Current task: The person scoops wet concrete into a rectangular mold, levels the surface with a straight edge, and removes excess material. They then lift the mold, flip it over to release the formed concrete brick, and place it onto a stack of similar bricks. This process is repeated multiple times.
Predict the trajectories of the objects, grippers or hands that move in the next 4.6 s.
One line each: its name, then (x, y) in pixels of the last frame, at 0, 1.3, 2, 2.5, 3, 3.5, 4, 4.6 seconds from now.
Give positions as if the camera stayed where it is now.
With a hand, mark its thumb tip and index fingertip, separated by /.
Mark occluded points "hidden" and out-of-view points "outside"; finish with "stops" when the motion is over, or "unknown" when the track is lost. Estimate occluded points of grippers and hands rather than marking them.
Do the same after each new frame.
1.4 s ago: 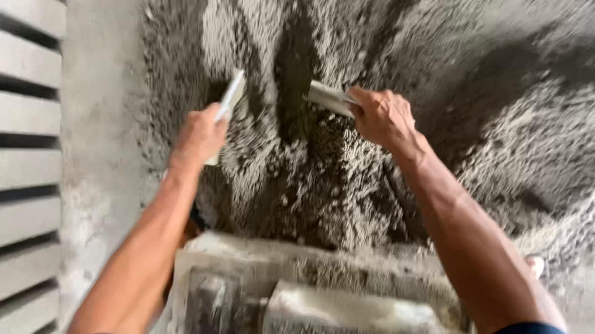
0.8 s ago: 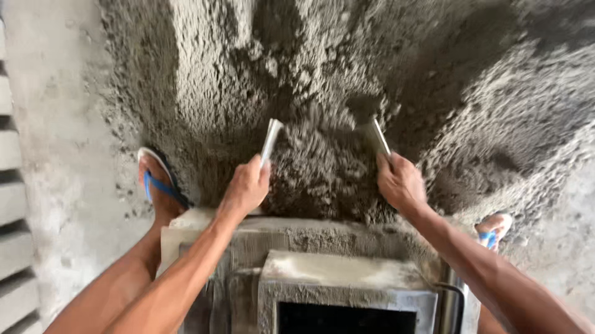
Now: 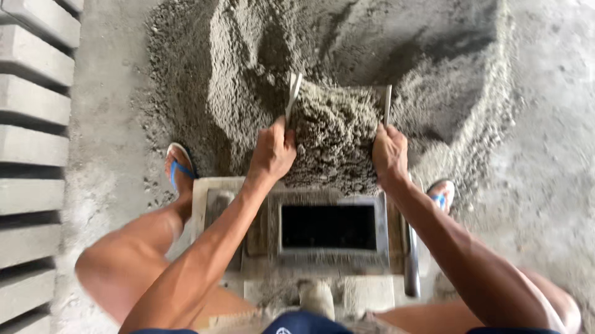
metal scraper plate: (293, 100) (335, 219) (301, 199) (346, 226) (233, 225) (325, 113) (309, 136) (309, 136)
metal scraper plate: (387, 107) (335, 248) (359, 213) (339, 260) (421, 247) (342, 111) (355, 133) (355, 133)
left hand: (290, 139)/(288, 130) (302, 225)/(317, 221) (307, 248)/(294, 226) (315, 239)/(336, 230) (233, 250)/(226, 237) (313, 129)/(308, 120) (248, 179)/(252, 181) (191, 200)/(185, 215)
right hand: (382, 135)/(381, 140) (371, 252)/(365, 250) (385, 248)/(374, 227) (376, 258)/(359, 257) (427, 262)/(422, 270) (359, 128)/(362, 115) (414, 189)/(416, 205) (381, 199)/(383, 221)

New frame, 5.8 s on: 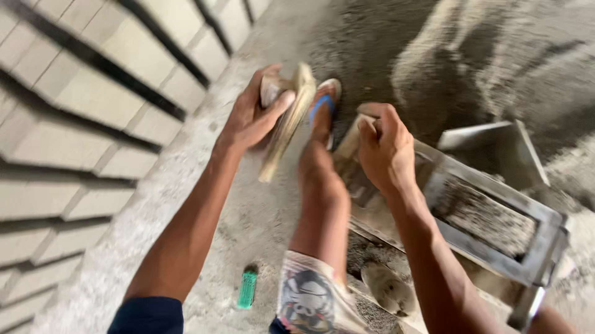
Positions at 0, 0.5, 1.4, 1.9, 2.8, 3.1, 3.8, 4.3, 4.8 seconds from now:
wooden tamping block with handle: (284, 116) outside (585, 237) (536, 232) (528, 218) (529, 215) (543, 233) (557, 234) (582, 217)
steel pipe: (541, 278) (541, 278) outside outside (561, 268) (536, 258) (537, 310) (542, 267) (542, 273)
left hand: (299, 107)/(278, 84) (561, 238)/(548, 200) (533, 257)/(538, 225) (447, 229)/(472, 180) (444, 231)/(464, 184) (449, 233)/(464, 184) (463, 236)/(475, 186) (493, 247)/(507, 212) (478, 208)/(498, 182)
right hand: (367, 126)/(370, 125) (549, 253)/(559, 258) outside outside (593, 246)/(546, 256) (560, 244)/(538, 256) (586, 291)/(532, 294) (577, 301)/(580, 300) (538, 207)/(535, 192)

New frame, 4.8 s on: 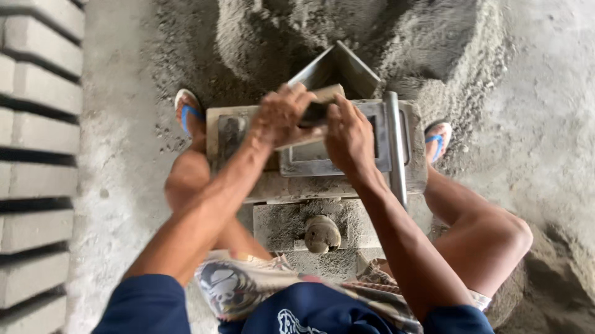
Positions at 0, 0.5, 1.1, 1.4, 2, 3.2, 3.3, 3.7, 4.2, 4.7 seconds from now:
wooden tamping block with handle: (311, 113) (164, 195) (185, 233) stops
wide flat metal leveling plate: hidden hidden hidden hidden hidden (433, 288) (436, 290) (524, 302) (545, 188) (403, 166)
left hand: (312, 136)/(309, 108) (150, 217)/(125, 202) (142, 153)/(124, 145) (293, 128)/(281, 102) (433, 137)/(434, 132) (541, 279)/(524, 268) (547, 282)/(530, 271) outside (428, 118)/(433, 102) (308, 130)/(310, 111)
right hand: (331, 114)/(331, 102) (116, 210)/(127, 194) (99, 177)/(97, 158) (352, 136)/(369, 119) (467, 138)/(477, 114) (436, 277)/(426, 278) (440, 279)/(430, 283) (510, 303)/(511, 313) (523, 203)/(540, 204) (392, 175)/(404, 171)

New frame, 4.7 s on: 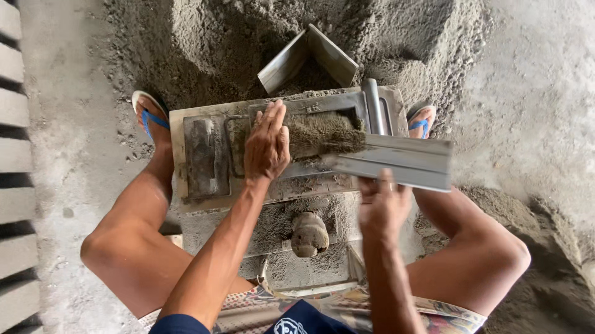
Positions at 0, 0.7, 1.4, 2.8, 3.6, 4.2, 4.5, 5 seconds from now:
wide flat metal leveling plate: (390, 161) (315, 141) (373, 108) (345, 135) (396, 108) (270, 134) (334, 138) (564, 157)
left hand: (285, 131)/(286, 110) (265, 133)/(265, 109) (274, 132)/(273, 109) (275, 134)/(273, 109) (276, 129)/(275, 104) (210, 141)/(209, 111) (243, 136)/(246, 109) (494, 140)/(514, 120)
right hand: (379, 172)/(392, 166) (319, 149)/(347, 116) (382, 112)/(394, 103) (349, 144)/(373, 117) (391, 117)/(399, 103) (288, 142)/(303, 133) (338, 147)/(362, 121) (569, 183)/(575, 158)

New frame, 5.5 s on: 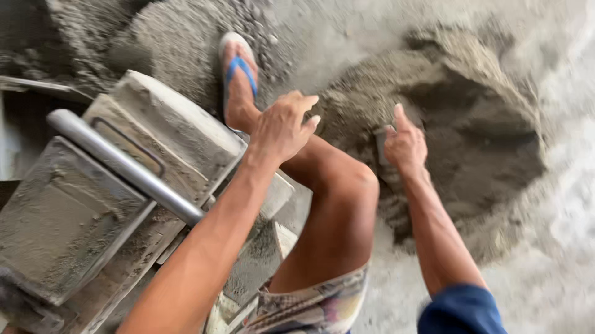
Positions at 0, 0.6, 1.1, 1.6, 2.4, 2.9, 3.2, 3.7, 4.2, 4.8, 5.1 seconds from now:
steel pipe: (128, 169) (128, 169) (128, 169) (128, 169) (129, 174) (105, 182) (87, 217) outside outside outside outside
wide flat metal leveling plate: (383, 146) (316, 130) hidden hidden hidden hidden hidden hidden hidden hidden hidden
dark metal press lid with handle: (23, 306) (23, 306) (23, 306) (10, 287) (70, 210) (77, 206) (76, 207) (74, 217) (66, 216) (70, 214) (76, 216)
left hand: (317, 118)/(316, 99) (24, 89)/(33, 74) outside (10, 289)/outside (73, 235)/(34, 220) (82, 226)/(46, 205) (79, 223)/(39, 192) (68, 276)/outside (71, 274)/outside (67, 279)/outside (65, 274)/outside
right hand: (391, 128)/(399, 106) (164, 140)/(147, 133) (4, 164)/outside outside (152, 164)/(174, 166) (133, 167)/(148, 152) (101, 185)/(123, 156) outside/(4, 293) outside/(42, 281) outside/(22, 275) (12, 269)/(66, 265)

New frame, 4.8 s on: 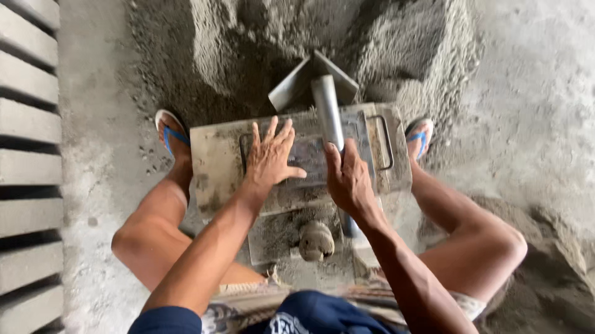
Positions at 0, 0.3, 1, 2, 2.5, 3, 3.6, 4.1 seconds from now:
rectangular metal brick mold with handles: (314, 150) (314, 150) (314, 150) (314, 150) (314, 150) (315, 156) (316, 151) (312, 116)
steel pipe: (337, 156) (339, 173) (346, 171) (353, 174) (342, 188) (402, 149) (377, 108) (377, 108)
dark metal press lid with handle: (313, 150) (313, 153) (313, 156) (313, 153) (318, 156) (316, 154) (317, 149) (314, 110)
left hand: (309, 184)/(293, 138) (308, 180)/(293, 137) (309, 181)/(293, 138) (307, 183)/(291, 140) (307, 184)/(292, 138) (246, 134)/(249, 150) (246, 135)/(249, 150) (242, 113)/(246, 126)
right hand: (328, 151)/(328, 166) (326, 159)/(327, 177) (338, 151)/(335, 172) (342, 160)/(339, 180) (326, 170)/(327, 189) (403, 177)/(406, 162) (372, 120)/(369, 124) (359, 71)/(357, 73)

